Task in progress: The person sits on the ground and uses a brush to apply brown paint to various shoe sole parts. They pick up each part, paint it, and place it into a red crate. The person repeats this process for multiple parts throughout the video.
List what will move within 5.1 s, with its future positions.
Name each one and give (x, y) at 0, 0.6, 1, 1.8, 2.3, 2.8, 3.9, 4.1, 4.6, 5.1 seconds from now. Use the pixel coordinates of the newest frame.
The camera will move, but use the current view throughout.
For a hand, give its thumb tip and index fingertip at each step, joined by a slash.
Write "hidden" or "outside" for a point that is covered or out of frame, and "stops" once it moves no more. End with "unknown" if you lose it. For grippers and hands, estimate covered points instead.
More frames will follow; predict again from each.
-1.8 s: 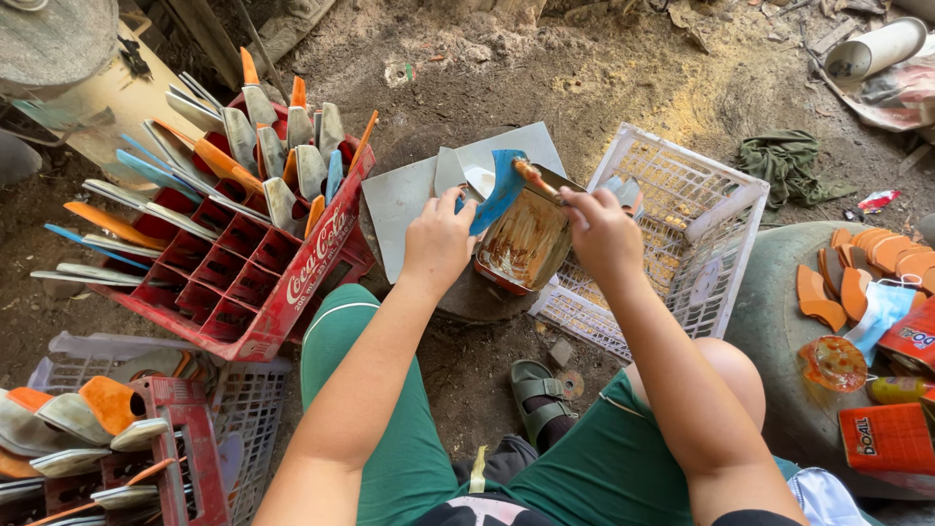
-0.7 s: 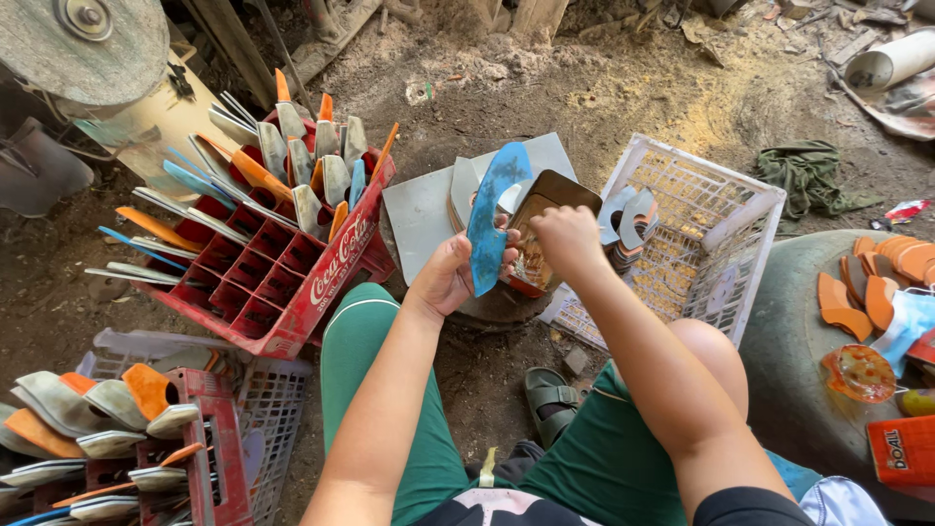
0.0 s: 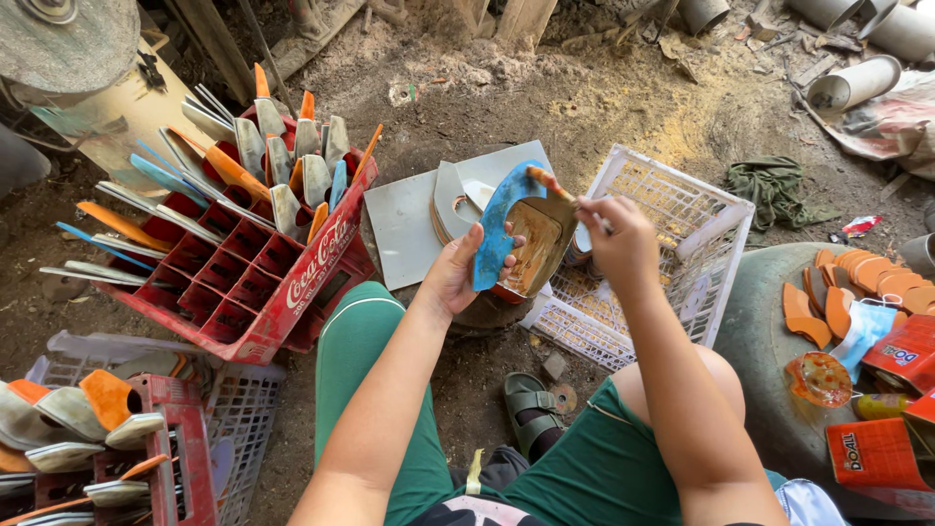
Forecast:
blue curved sole piece: (498, 219) (477, 217) (452, 208) (478, 210) (476, 211) (475, 208) (479, 226) (476, 225) stops
blue-handled toothbrush: (570, 199) (574, 200) (560, 199) (524, 196) (511, 197) (554, 184) (532, 199) (528, 193) (527, 205) (503, 226)
left hand: (472, 227)/(505, 226) (455, 225)/(481, 224) (430, 224)/(459, 219) (455, 219)/(485, 216) (460, 221)/(488, 218) (450, 219)/(482, 216) (456, 230)/(488, 233) (449, 228)/(487, 229) (443, 222)/(476, 220) (442, 222)/(477, 222)
right hand: (568, 218)/(571, 206) (579, 212)/(582, 208) (541, 249)/(538, 251) (546, 222)/(541, 199) (531, 220)/(530, 205) (558, 214)/(559, 197) (548, 221)/(541, 206) (552, 215)/(545, 200) (541, 223)/(540, 212) (542, 227)/(531, 220)

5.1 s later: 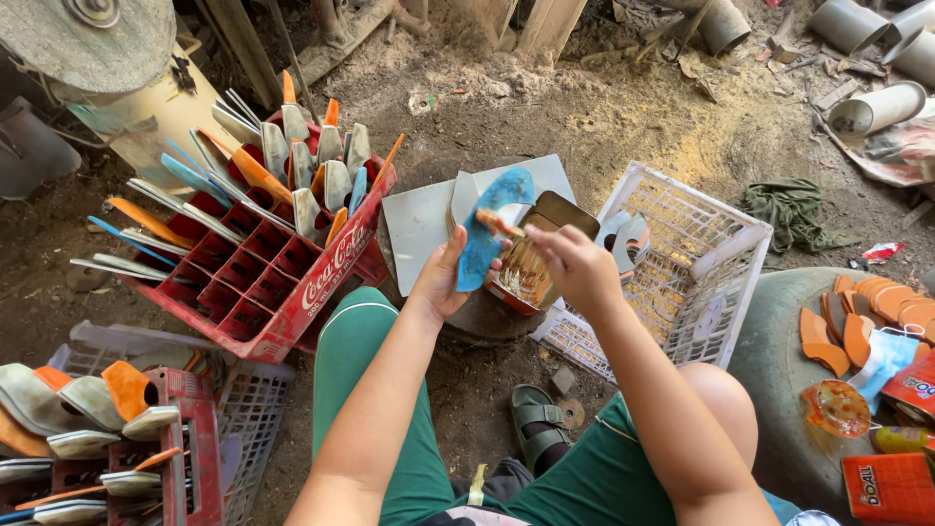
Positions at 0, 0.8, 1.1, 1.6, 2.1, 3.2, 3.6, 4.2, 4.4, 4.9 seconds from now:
blue curved sole piece: (485, 225) (451, 207) (302, 176) (196, 187) (199, 171) (201, 164) (213, 159) stops
blue-handled toothbrush: (516, 234) (562, 216) (546, 266) (556, 256) (547, 216) stops
open rectangular red tin can: (541, 256) (541, 256) (541, 256) (541, 256) (541, 256) (541, 256) (541, 256) (541, 256) (541, 256) (543, 231)
left hand: (456, 227)/(490, 228) (433, 227)/(454, 216) (292, 238)/(275, 189) (165, 197)/(190, 156) (184, 173)/(209, 111) (228, 187)/(213, 94) (177, 173)/(186, 105) (208, 157)/(154, 107) (176, 106)/(111, 58) (434, 143)/(414, 106)
right hand: (555, 235)/(544, 228) (577, 233)/(580, 216) (563, 256)/(552, 256) (559, 268)/(554, 246) (456, 181)/(464, 163) (338, 167)/(346, 161) (401, 170)/(409, 168) (432, 182)/(439, 179) (449, 175)/(455, 172) (559, 172)/(564, 165)

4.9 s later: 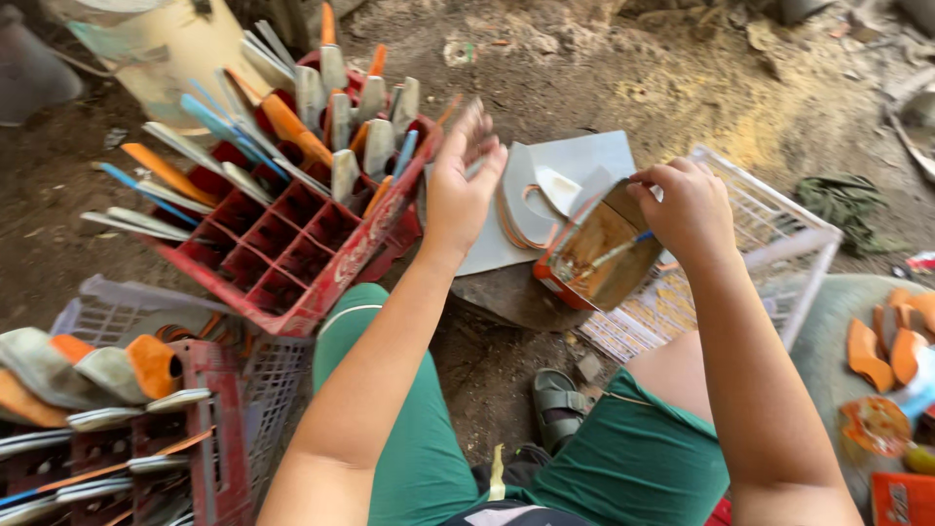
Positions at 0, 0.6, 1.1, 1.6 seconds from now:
open rectangular red tin can: (602, 248) (592, 252) (591, 276) (604, 282)
left hand: (502, 151)/(479, 103) (522, 225)/(521, 231) (543, 233)/(548, 234) (520, 225)/(512, 229)
right hand: (634, 188)/(639, 179) (674, 203)/(644, 210) (655, 238)/(651, 231) (666, 228)/(671, 224)

